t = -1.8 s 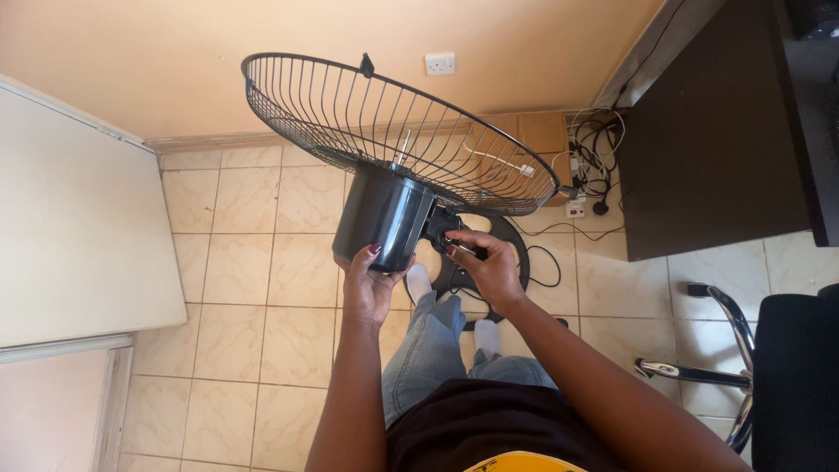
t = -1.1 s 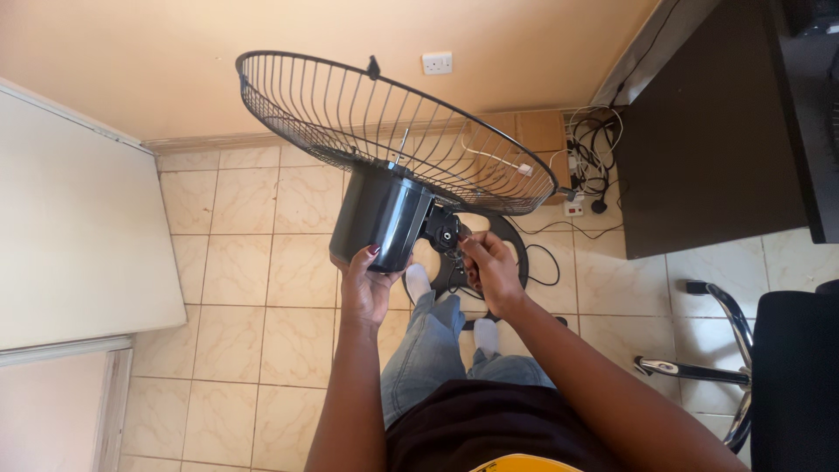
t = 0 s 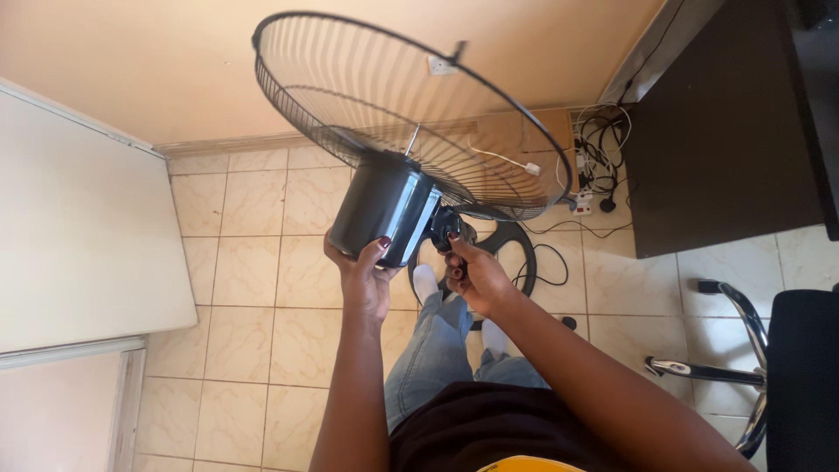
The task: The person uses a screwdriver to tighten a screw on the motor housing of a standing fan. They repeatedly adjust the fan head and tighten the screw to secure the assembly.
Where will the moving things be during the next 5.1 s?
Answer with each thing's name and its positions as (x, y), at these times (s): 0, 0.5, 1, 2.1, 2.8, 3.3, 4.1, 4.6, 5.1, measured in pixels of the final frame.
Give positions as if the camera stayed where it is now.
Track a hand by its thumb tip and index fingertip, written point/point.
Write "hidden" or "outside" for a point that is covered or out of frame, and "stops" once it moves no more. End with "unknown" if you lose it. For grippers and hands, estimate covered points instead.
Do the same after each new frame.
black standing fan: (391, 197) (388, 183) (403, 170) (407, 167) (403, 165) (406, 156) (409, 162) stops
small screwdriver: (460, 265) hidden hidden hidden hidden hidden hidden (467, 242) (458, 247)
left hand: (382, 243)/(339, 223) (390, 230)/(332, 206) (410, 221)/(344, 184) (417, 210)/(350, 177) (412, 206)/(345, 176) (418, 190)/(348, 165) (421, 203)/(347, 170) stops
right hand: (456, 235)/(447, 254) (448, 230)/(438, 244) (451, 232)/(439, 242) (449, 233)/(437, 245) (448, 227)/(434, 245) (447, 225)/(438, 241) (449, 238)/(448, 258) (445, 234)/(446, 223) (447, 240)/(446, 224)

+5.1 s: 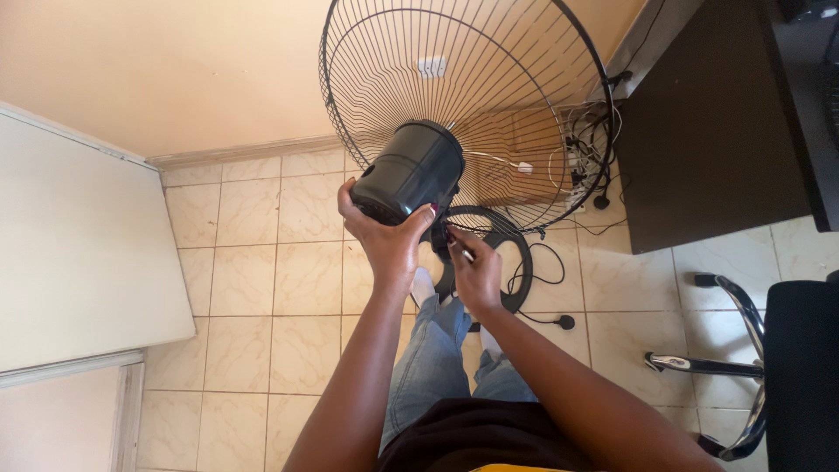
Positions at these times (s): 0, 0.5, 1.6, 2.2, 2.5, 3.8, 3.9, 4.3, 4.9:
small screwdriver: (464, 250) (457, 251) (457, 256) (462, 257) (463, 259) (455, 274) stops
left hand: (430, 207)/(352, 180) (430, 208)/(351, 181) (433, 226)/(354, 199) (434, 215)/(354, 190) (435, 217)/(353, 191) (429, 221)/(352, 195) stops
right hand: (453, 243)/(452, 228) (434, 241)/(451, 227) (442, 241)/(447, 225) (443, 246)/(449, 231) (441, 248)/(452, 229) (447, 257)/(450, 232) stops

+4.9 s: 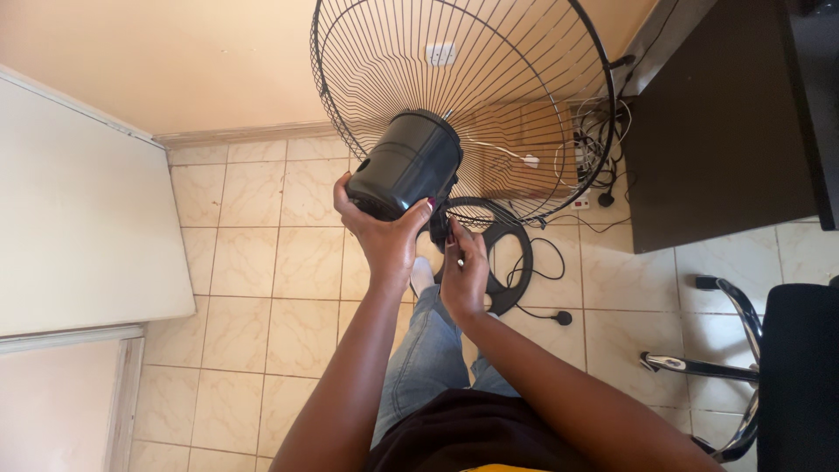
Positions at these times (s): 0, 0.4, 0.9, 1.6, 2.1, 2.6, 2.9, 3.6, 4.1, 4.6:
small screwdriver: (459, 257) (464, 253) (465, 249) (472, 245) (479, 247) (461, 308) (463, 301) (468, 295) (500, 296) (546, 296)
left hand: (427, 202)/(349, 173) (427, 203)/(349, 174) (427, 203)/(350, 174) (427, 204)/(350, 173) (427, 205)/(351, 175) (424, 210)/(347, 176) (426, 211)/(349, 176) (426, 210)/(350, 176) (421, 206)/(343, 171) (413, 214)/(332, 181)
right hand: (451, 240)/(451, 218) (454, 237)/(455, 217) (448, 238)/(449, 221) (453, 233)/(454, 227) (462, 236)/(460, 234) (448, 310)/(450, 318) (452, 304)/(450, 310) (459, 300)/(460, 307) (487, 298)/(489, 306) (529, 286)/(534, 310)

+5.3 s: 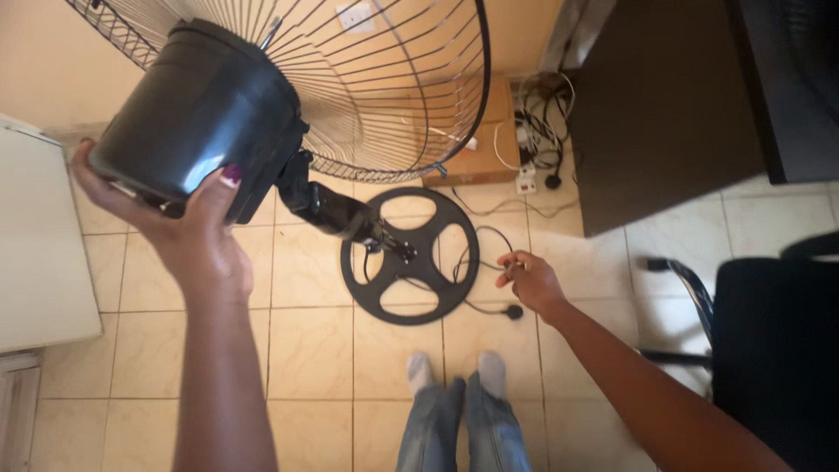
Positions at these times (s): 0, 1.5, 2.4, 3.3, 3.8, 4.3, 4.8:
black standing fan: (216, 118) (160, 112) (156, 120) (153, 121) (139, 100) (134, 98) (129, 136)
small screwdriver: (515, 266) (489, 99) (490, 91) (498, 82) (494, 85) (493, 109) (458, 144)
left hand: (230, 187)/(85, 152) (136, 129)/outside (144, 134)/outside outside (317, 196)/(186, 222) (425, 71)/(427, 61) (420, 96)/(414, 94)
right hand: (509, 265)/(498, 264) (403, 131)/(447, 120) (396, 108)/(474, 90) (412, 123)/(465, 79) (411, 127)/(459, 80) (413, 146)/(439, 101) (403, 146)/(413, 101)

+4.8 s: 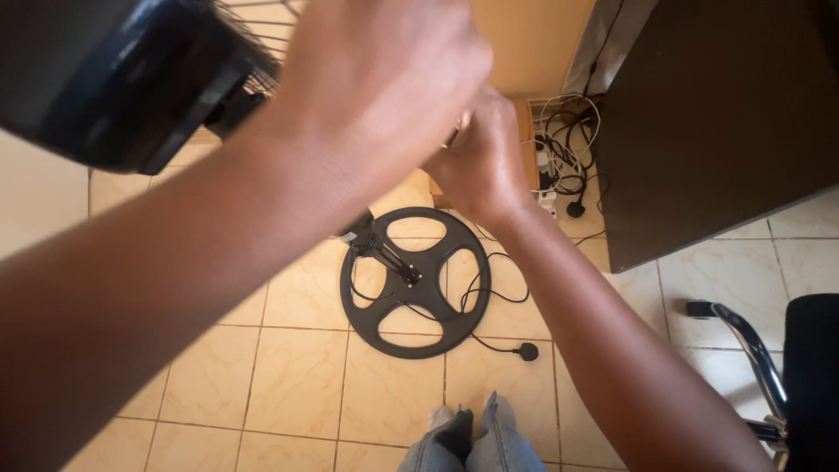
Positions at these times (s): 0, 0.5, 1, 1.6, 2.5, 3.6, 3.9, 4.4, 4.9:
black standing fan: (144, 79) (272, 225) (81, 240) outside (216, 152) (327, 133) (334, 140) (280, 113) (263, 62)
small screwdriver: (452, 135) (502, 189) hidden hidden (476, 216) (452, 31) outside outside outside
left hand: (411, 76)/(405, 73) (391, 119)/(384, 108) (350, 138)/(337, 122) (273, 179)/(251, 154) (400, 268)/(387, 276) (517, 229)/(546, 196) (539, 239)/(572, 199) (385, 250)/(343, 184) (306, 138)/(245, 101)
right hand: (400, 134)/(410, 88) (462, 189)/(468, 169) (497, 290)/(496, 278) (527, 313)/(522, 309) (440, 137)/(423, 129) (401, 25)/(465, 59) outside/(461, 42) outside outside

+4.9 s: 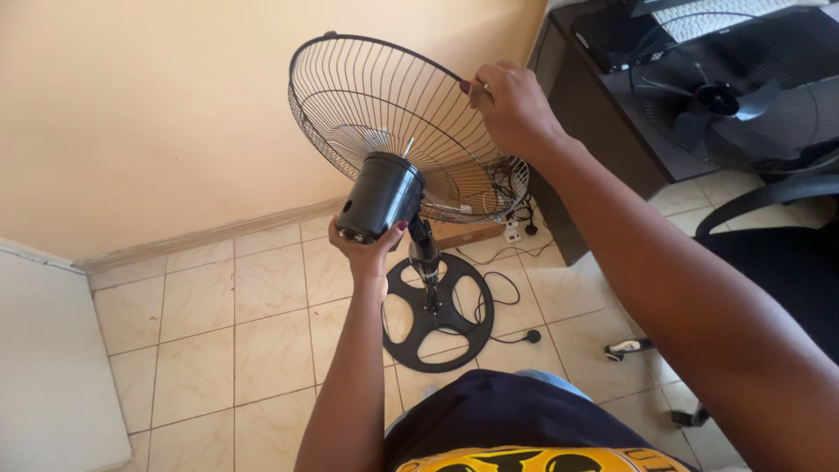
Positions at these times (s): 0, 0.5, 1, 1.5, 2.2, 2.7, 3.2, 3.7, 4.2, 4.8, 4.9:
black standing fan: (384, 193) (384, 193) (386, 200) (382, 210) (382, 215) stops
small screwdriver: (485, 87) (496, 84) (463, 225) (454, 275) (451, 272) (453, 270) (446, 267) (445, 266) (435, 280) stops
left hand: (401, 228)/(338, 216) (399, 232)/(337, 211) (397, 241)/(337, 216) (393, 252)/(335, 227) (389, 257)/(334, 231) stops
right hand: (470, 88)/(480, 99) (488, 78)/(481, 74) (442, 231)/(440, 228) (444, 283)/(438, 277) (432, 271)/(433, 267) (434, 263)/(431, 260) (435, 261)/(433, 255) (428, 260)/(430, 257) (421, 272)/(420, 257) stops

